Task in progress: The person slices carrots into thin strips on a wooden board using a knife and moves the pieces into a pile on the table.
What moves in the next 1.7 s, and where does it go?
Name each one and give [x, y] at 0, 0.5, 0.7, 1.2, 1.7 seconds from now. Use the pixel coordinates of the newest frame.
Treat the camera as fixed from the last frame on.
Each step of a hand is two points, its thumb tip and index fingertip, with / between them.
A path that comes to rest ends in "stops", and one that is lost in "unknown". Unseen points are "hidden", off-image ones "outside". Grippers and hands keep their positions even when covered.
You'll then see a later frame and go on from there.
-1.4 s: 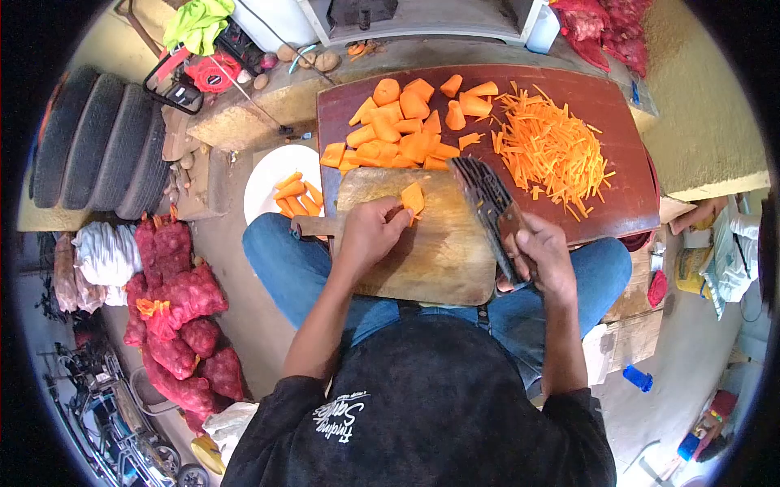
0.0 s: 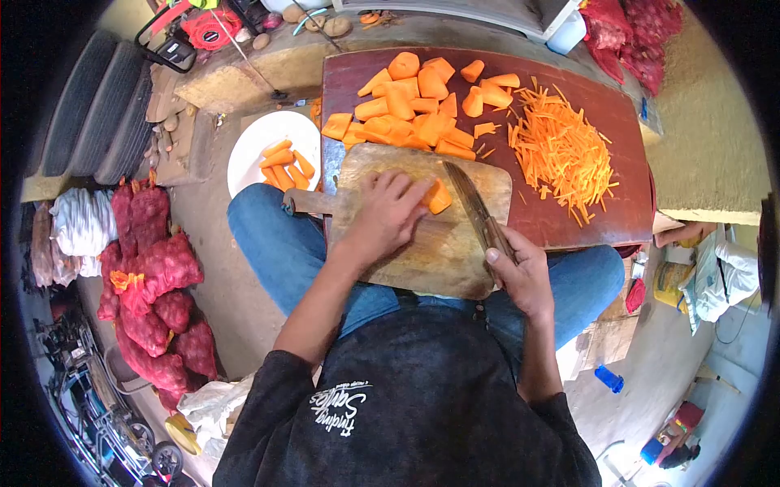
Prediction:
small thin carrot slice: hidden [421, 203] [408, 194] hidden hidden
left hand: [421, 211]/[429, 182] [413, 210]/[408, 199] [397, 200]/[392, 184] [409, 207]/[408, 195] [396, 234]/[400, 224]

